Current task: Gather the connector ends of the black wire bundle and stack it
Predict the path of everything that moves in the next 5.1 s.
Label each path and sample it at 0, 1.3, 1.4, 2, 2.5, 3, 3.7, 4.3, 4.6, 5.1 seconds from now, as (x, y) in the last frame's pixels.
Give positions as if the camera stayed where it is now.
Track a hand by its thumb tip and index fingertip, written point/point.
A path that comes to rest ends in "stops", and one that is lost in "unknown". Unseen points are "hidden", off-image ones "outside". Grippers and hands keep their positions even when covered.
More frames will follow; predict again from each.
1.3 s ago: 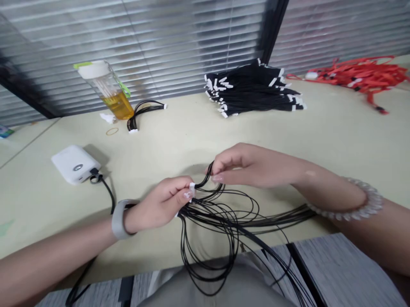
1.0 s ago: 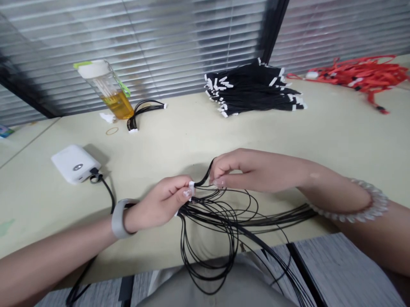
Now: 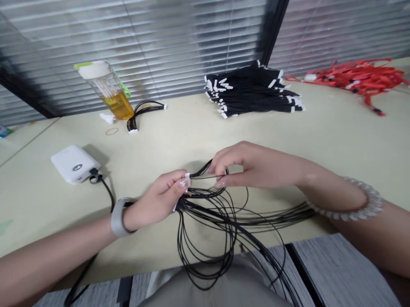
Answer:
left hand: (190, 180)/(183, 196) (184, 174)/(182, 190) (185, 174)/(181, 191) (186, 177)/(180, 194) (185, 174)/(182, 191) (185, 175)/(182, 193) (181, 174)/(183, 191) (184, 175)/(182, 192) (185, 175)/(182, 194) (191, 181)/(181, 197)
right hand: (218, 185)/(221, 187) (214, 192)/(237, 196) (211, 195)/(233, 201) (198, 200)/(214, 205) (234, 166)/(235, 174) (228, 131)/(223, 101) (214, 177)/(229, 186) (214, 179)/(228, 188) (209, 178)/(225, 188) (200, 176)/(221, 187)

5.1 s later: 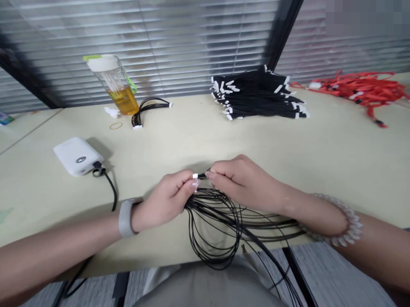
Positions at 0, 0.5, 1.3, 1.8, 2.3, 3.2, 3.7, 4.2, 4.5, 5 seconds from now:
black wire bundle with white connectors: (217, 211) (216, 211) (212, 200) (214, 204) (215, 208) (210, 203) (212, 203) (212, 205) (211, 208) (212, 210)
left hand: (200, 180)/(188, 196) (199, 178)/(189, 193) (189, 165)/(188, 181) (190, 171)/(186, 187) (189, 176)/(184, 191) (189, 169)/(187, 186) (191, 170)/(188, 186) (193, 171)/(190, 189) (192, 171)/(191, 190) (196, 173)/(192, 192)
right hand: (210, 175)/(230, 188) (207, 174)/(219, 186) (219, 187)/(239, 198) (203, 196)/(220, 204) (202, 199)/(214, 207) (236, 139)/(231, 110) (242, 131)/(243, 118) (216, 171)/(217, 180) (212, 174)/(213, 182) (213, 176)/(214, 183)

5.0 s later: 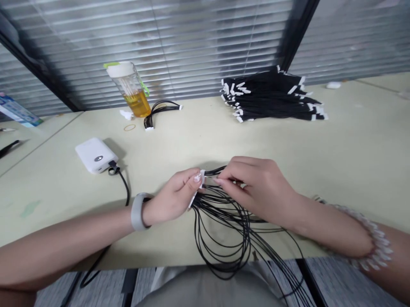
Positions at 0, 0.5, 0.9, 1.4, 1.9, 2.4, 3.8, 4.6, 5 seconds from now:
black wire bundle with white connectors: (222, 212) (223, 215) (221, 210) (221, 206) (223, 209) (225, 212) (210, 216) (207, 218) (211, 219)
left hand: (207, 175)/(202, 193) (210, 180)/(202, 196) (203, 172)/(198, 187) (201, 170)/(197, 187) (203, 173)/(197, 188) (206, 176)/(198, 192) (192, 178)/(190, 198) stops
right hand: (223, 178)/(224, 185) (220, 182)/(225, 189) (228, 170)/(231, 176) (229, 177)/(240, 178) (218, 201)/(237, 211) (226, 202)/(234, 211) (221, 175)/(218, 175) (262, 151)/(262, 163) (219, 181)/(230, 194)

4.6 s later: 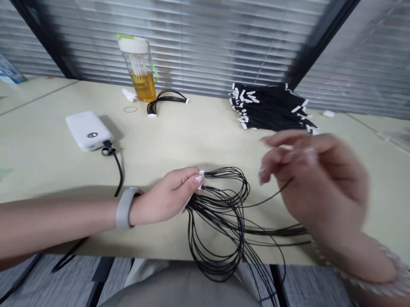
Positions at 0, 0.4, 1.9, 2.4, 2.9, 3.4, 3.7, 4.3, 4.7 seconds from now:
black wire bundle with white connectors: (217, 215) (217, 216) (222, 217) (219, 216) (222, 204) (219, 200) (222, 204) (226, 208) (221, 196)
left hand: (203, 176)/(194, 193) (204, 175)/(195, 193) (206, 178)/(197, 196) (208, 175)/(197, 194) (199, 164)/(193, 183) (195, 163)/(189, 180) (196, 166)/(190, 183) (200, 174)/(192, 188) (198, 160)/(194, 178)
right hand: (291, 159)/(290, 170) (230, 180)/(239, 195) unknown

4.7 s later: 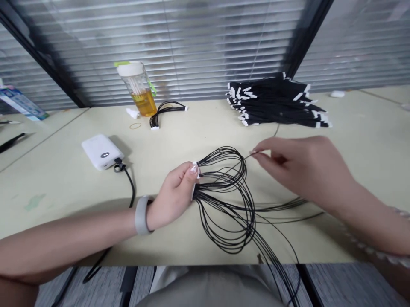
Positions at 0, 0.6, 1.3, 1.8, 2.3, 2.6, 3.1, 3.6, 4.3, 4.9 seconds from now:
black wire bundle with white connectors: (225, 198) (230, 206) (230, 215) (230, 216) (227, 205) (226, 203) (230, 210) (232, 212) (232, 212) (235, 216)
left hand: (198, 165)/(197, 184) (206, 171)/(201, 190) (211, 179)/(205, 199) (214, 183)/(204, 200) (206, 168)/(201, 189) (203, 166)/(199, 186) (207, 173)/(200, 190) (209, 175)/(199, 192) (210, 174)/(201, 192) (212, 177)/(202, 194)
right hand: (258, 157)/(255, 160) (257, 160)/(250, 160) (237, 185)/(238, 195) (233, 190)/(241, 201) (238, 179)/(246, 169) (235, 202)/(255, 213) (219, 201)/(228, 212) (216, 200)/(226, 210) (225, 203)/(231, 210) (215, 208)/(230, 208)

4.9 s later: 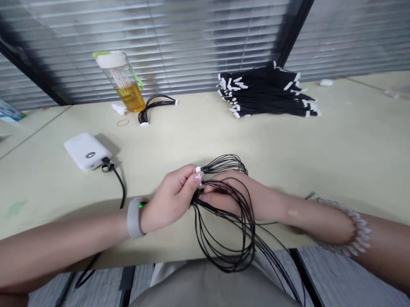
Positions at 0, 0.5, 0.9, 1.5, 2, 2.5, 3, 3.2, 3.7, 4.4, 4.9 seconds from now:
black wire bundle with white connectors: (225, 210) (226, 211) (226, 210) (223, 205) (222, 199) (218, 201) (219, 207) (221, 206) (221, 208) (224, 212) (220, 207)
left hand: (201, 172)/(192, 190) (202, 173)/(193, 190) (202, 174)/(191, 191) (199, 169)/(193, 187) (196, 165)/(192, 184) (198, 168)/(191, 187) (200, 174)/(195, 191) (202, 174)/(197, 191) (202, 176)/(197, 192) (206, 180)/(193, 196) (198, 169)/(194, 188)
right hand: (205, 203)/(220, 203) (201, 198)/(216, 205) (207, 201)/(217, 205) (237, 200)/(247, 216) (265, 142)/(262, 139) (239, 160)/(232, 140) (218, 178)/(227, 190) (216, 177)/(232, 190) (216, 176)/(236, 189) (216, 180)/(229, 193) (222, 171)/(222, 174)

